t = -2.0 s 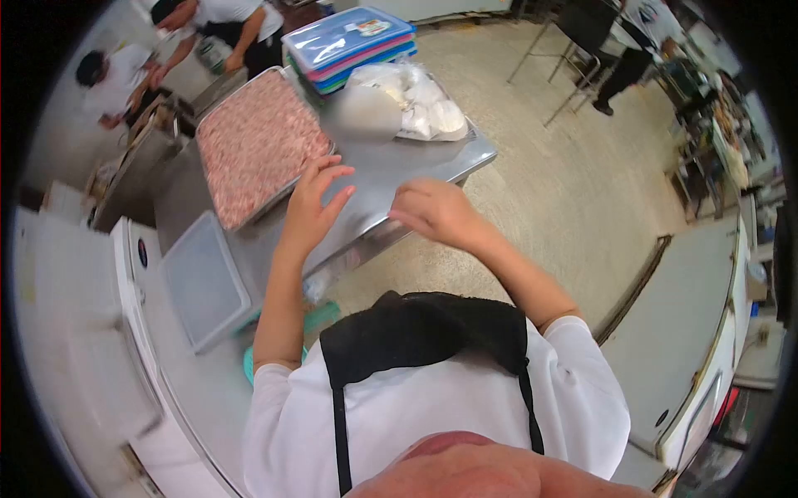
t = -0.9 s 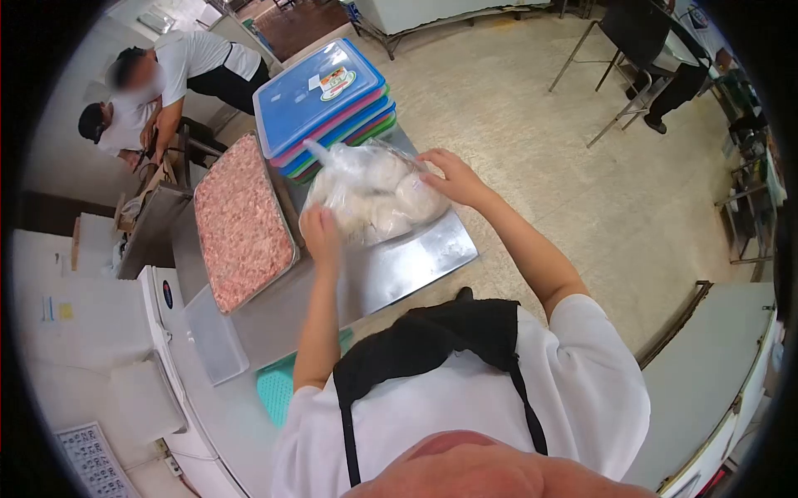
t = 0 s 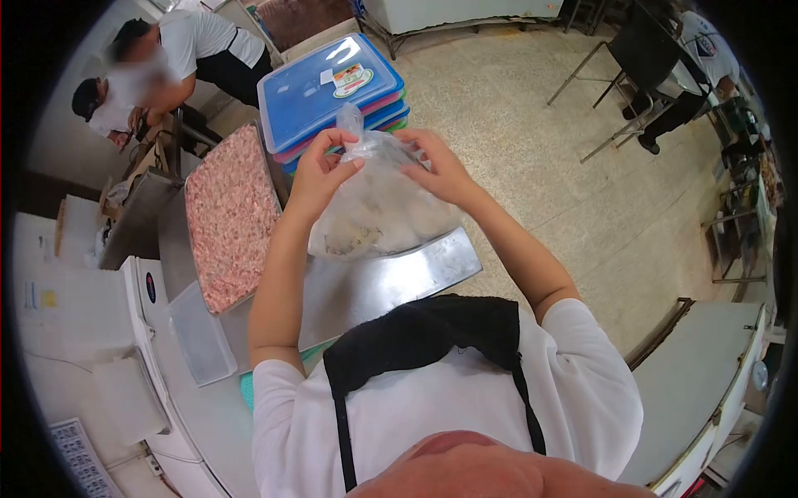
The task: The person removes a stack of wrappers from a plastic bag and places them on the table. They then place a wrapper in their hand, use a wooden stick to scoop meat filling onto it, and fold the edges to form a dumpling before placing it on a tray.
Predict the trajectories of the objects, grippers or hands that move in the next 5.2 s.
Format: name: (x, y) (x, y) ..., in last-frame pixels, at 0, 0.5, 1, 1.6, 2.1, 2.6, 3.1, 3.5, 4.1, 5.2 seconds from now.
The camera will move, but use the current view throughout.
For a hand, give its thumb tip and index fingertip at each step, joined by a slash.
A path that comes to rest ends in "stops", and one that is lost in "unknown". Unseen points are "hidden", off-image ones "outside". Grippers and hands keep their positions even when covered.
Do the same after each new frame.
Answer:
clear plastic bag of wrappers: (377, 202) (369, 199) (350, 206) (376, 196) (397, 204) (371, 177) (380, 208) (381, 215) (388, 217) (383, 207)
wooden spreader stick: hidden hidden hidden hidden hidden hidden hidden (405, 255) (424, 149) (390, 193)
left hand: (360, 164)/(352, 138) (330, 169)/(326, 154) (335, 169)/(339, 156) (345, 142)/(356, 142) (420, 160)/(421, 162) (398, 243)/(389, 232) (396, 278)/(386, 263) (396, 293)/(390, 291) (388, 286)/(387, 264) (415, 238)/(415, 236)
right hand: (399, 163)/(401, 148) (428, 102)/(423, 104) (365, 202)/(367, 195) (424, 193)/(432, 180) (399, 268)/(400, 253) (374, 219)/(377, 218) (417, 250)/(426, 242) (416, 252)/(425, 247) (469, 151)/(468, 153) (416, 225)/(414, 218)

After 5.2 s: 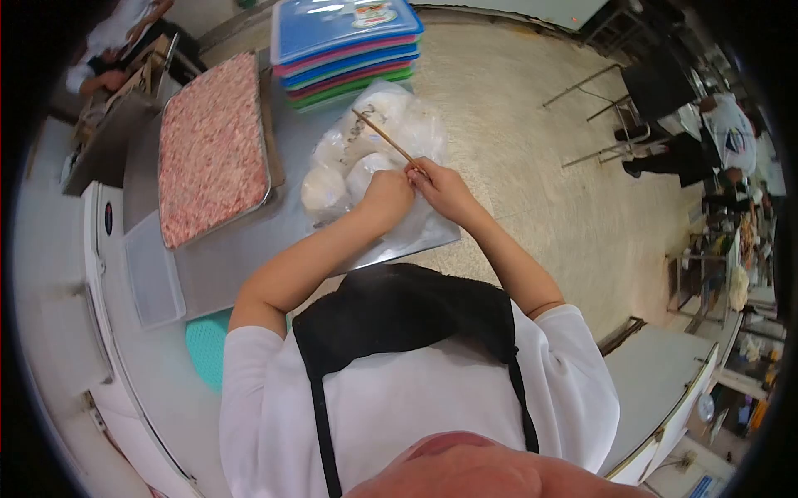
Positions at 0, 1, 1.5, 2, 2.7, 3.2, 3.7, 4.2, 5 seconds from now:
wooden spreader stick: (389, 141) (388, 142) (385, 104) (374, 63) (433, 7) (420, 11) (438, 22) (397, 79) (361, 114)
dark-handled spreader stick: hidden (353, 145) (112, 153) (135, 155) hidden hidden hidden hidden hidden
left hand: (402, 194)/(402, 192) (307, 175)/(323, 157) (102, 186)/(101, 182) (126, 175)/(126, 172) (274, 42)/(266, 45) (273, 63)/(264, 63) (302, 138)/(267, 107) (331, 175)/(301, 160) (324, 147)/(324, 146)
right hand: (410, 178)/(407, 171) (415, 177)/(409, 169) (374, 133)/(403, 140) (358, 93)/(376, 111) (418, 18)/(425, 19) (405, 24)/(407, 22) (429, 48)/(428, 41) (410, 113)/(413, 99) (383, 149)/(381, 133)

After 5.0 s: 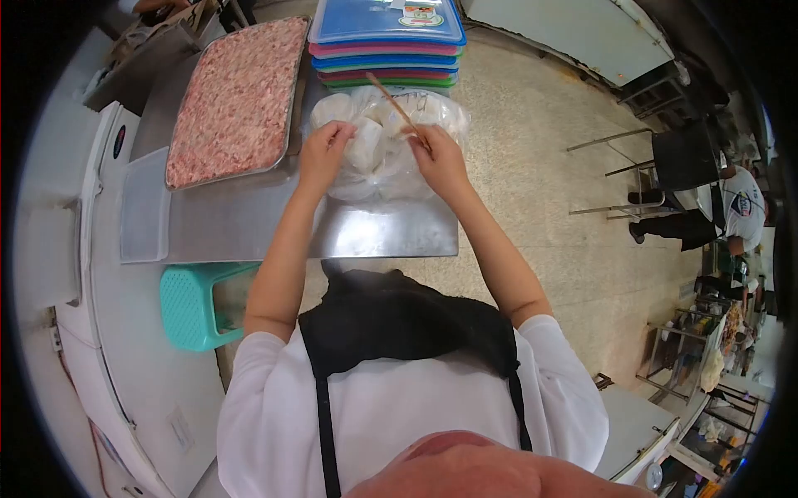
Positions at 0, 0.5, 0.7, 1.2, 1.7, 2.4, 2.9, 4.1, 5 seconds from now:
clear plastic bag of wrappers: (384, 143) (386, 149) (392, 148) (387, 144) (377, 143) (386, 148) (400, 151) (369, 155) (369, 155)
wooden spreader stick: (395, 106) (398, 110) (462, 113) (413, 146) (404, 90) (437, 98) (465, 107) (226, 165) (231, 196)
stack of round wrappers: hidden hidden hidden hidden hidden hidden (404, 123) (221, 222) (226, 221)
left hand: (350, 127)/(349, 127) (320, 113)/(324, 114) (277, 123)/(281, 124) (376, 190)/(378, 177) (422, 136)/(425, 113) (428, 150)/(434, 106) (416, 145)/(411, 108) (220, 257)/(192, 226) (206, 218)/(216, 201)
right hand: (407, 145)/(409, 129) (438, 132)/(435, 116) (467, 154)/(469, 141) (429, 178)/(434, 171) (425, 125)/(428, 120) (446, 136)/(444, 129) (456, 144)/(453, 136) (210, 237)/(230, 189) (222, 219)/(233, 202)

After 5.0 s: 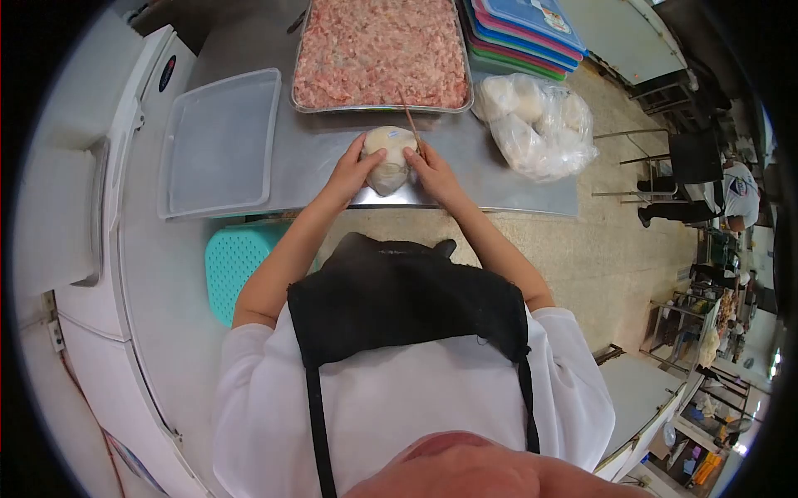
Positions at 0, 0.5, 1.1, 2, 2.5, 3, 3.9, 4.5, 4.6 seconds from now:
wooden spreader stick: (413, 129) (408, 113) (390, 124) (468, 135) (434, 135) (434, 116) (472, 79) (480, 80) (475, 84)
stack of round wrappers: (389, 158) (386, 146) (389, 151) (392, 150) (391, 150) (400, 146) (387, 143) stops
left hand: (383, 148)/(375, 134) (380, 166)/(365, 123) (392, 165)/(378, 129) (394, 167)/(380, 124) (380, 180)/(363, 145) (398, 164)/(401, 138) (300, 99)/(290, 93) (303, 107)/(293, 101) (287, 123)/(267, 103)
right hand: (405, 152)/(401, 138) (402, 155)/(414, 128) (406, 152)/(410, 147) (461, 143)/(470, 132) (428, 154)/(433, 150) (430, 155)/(435, 145) (463, 102)/(470, 96) (463, 106)/(465, 106) (470, 108)/(474, 105)

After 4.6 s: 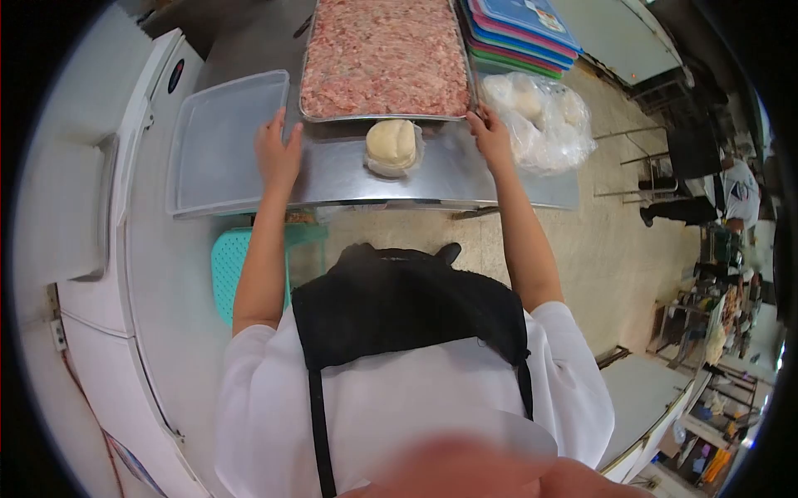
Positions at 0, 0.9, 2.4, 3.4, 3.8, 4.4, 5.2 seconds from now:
wooden spreader stick: (475, 90) (411, 113) (439, 139) (389, 101) (424, 89) (431, 145) (382, 135)
stack of round wrappers: (393, 146) (399, 152) (405, 161) (407, 171) (407, 171) (409, 160) (392, 166)
left hand: (297, 128)/(278, 109) (404, 128)/(405, 119) (400, 175)/(402, 157) (343, 110)/(406, 111) (377, 123)/(410, 126) (411, 173)/(402, 141) (307, 145)/(315, 136)
right hand: (471, 113)/(474, 109) (434, 144)/(423, 133) (428, 160)/(428, 144) (411, 129)/(402, 103) (451, 114)/(445, 93) (447, 172)/(443, 149) (397, 156)/(403, 130)

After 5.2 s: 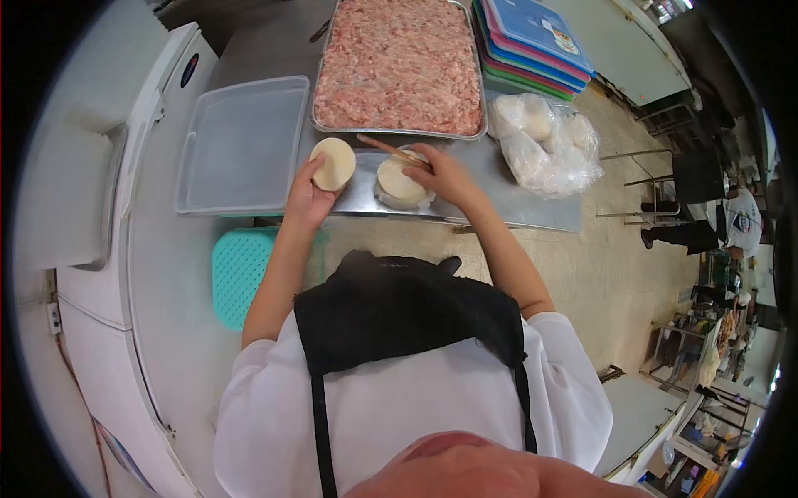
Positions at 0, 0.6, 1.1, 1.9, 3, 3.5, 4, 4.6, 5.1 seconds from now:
wooden spreader stick: (393, 151) (384, 167) (374, 185) (418, 147) (458, 143) (464, 137) (458, 138) (452, 139) (452, 140)
stack of round wrappers: (401, 182) (425, 163) (402, 182) (412, 179) (423, 184) stops
left hand: (318, 155)/(326, 146) (393, 131)/(432, 131) (379, 132)/(438, 141) (399, 176)/(399, 154) (435, 198)/(431, 169) (438, 189)/(429, 170) stops
right hand: (406, 172)/(414, 147) (437, 159)/(441, 133) (403, 189)/(393, 166) (420, 169)/(422, 156) (457, 175)/(456, 168) (459, 168)/(456, 164) (458, 169)/(451, 174) (454, 172)/(450, 179) (452, 173)/(450, 180)

